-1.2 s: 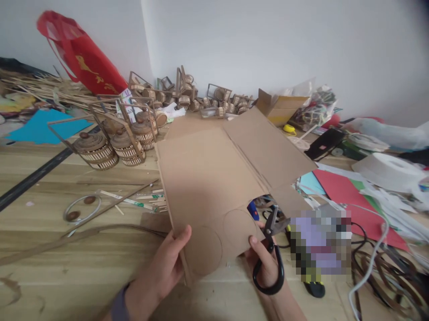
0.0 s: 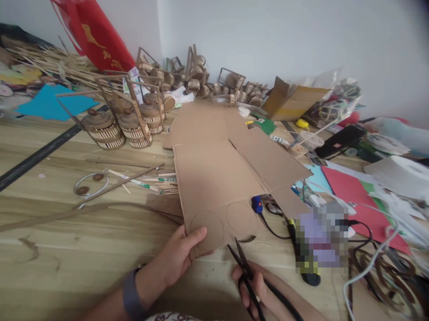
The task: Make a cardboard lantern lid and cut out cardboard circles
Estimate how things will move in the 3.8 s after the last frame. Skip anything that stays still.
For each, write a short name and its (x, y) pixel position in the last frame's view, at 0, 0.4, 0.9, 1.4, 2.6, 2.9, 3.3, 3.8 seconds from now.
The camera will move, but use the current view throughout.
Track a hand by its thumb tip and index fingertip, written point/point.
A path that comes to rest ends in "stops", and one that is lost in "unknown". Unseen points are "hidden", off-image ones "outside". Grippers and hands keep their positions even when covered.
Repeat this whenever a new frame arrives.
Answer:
large cardboard sheet with drawn circles: (230, 177) (228, 173) (226, 172) (225, 171) (219, 176) (215, 175) stops
black-handled scissors: (251, 281) (247, 265) (244, 260) (244, 260) (241, 266) (240, 264) (239, 259) (238, 260)
right hand: (251, 269)/(230, 280) (242, 255)/(226, 265) (240, 250)/(224, 262) (237, 247)/(225, 264) (232, 251)/(224, 269) (235, 246)/(221, 263) (234, 238)/(217, 258) (230, 241)/(219, 260)

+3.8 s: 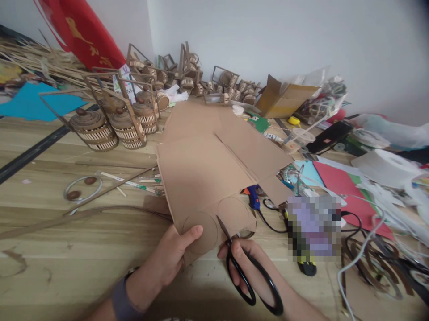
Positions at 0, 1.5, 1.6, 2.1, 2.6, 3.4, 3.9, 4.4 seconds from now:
large cardboard sheet with drawn circles: (214, 170) (215, 161) (215, 160) (214, 162) (217, 163) (221, 164) (219, 163) (226, 168)
left hand: (207, 225)/(209, 216) (204, 225)/(203, 220) (203, 224)/(203, 219) (205, 225)/(205, 220) (202, 226)/(204, 220) (205, 230)/(208, 222) (205, 231)/(209, 225) (209, 236)/(214, 226)
right hand: (231, 239)/(220, 258) (237, 233)/(216, 253) (235, 234)/(217, 256) (230, 235)/(216, 256) (224, 240)/(217, 260) (227, 238)/(224, 277) (223, 246)/(219, 267) (231, 242)/(230, 277)

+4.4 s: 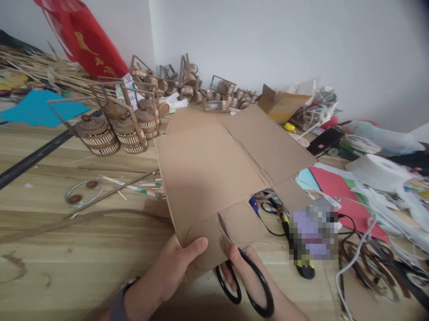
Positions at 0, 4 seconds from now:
large cardboard sheet with drawn circles: (225, 172) (143, 165)
left hand: (209, 237)/(213, 229) (194, 229)/(206, 274)
right hand: (230, 243)/(229, 280) (246, 260)/(211, 253)

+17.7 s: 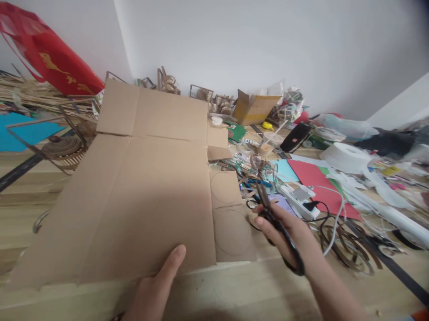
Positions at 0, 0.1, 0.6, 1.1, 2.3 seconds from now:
large cardboard sheet with drawn circles: (153, 183) (151, 181) (171, 193) (173, 210) (162, 210)
black-handled scissors: (275, 223) (282, 224) (266, 229) (239, 233) (207, 240)
left hand: (176, 255)/(178, 255) (175, 245)/(175, 253) (174, 248)/(173, 250) (156, 235)/(160, 229) (169, 273)/(175, 253)
right hand: (252, 217)/(254, 217) (257, 218)/(259, 213) (256, 256)/(268, 244) (227, 253)/(248, 250) (178, 259)/(208, 257)

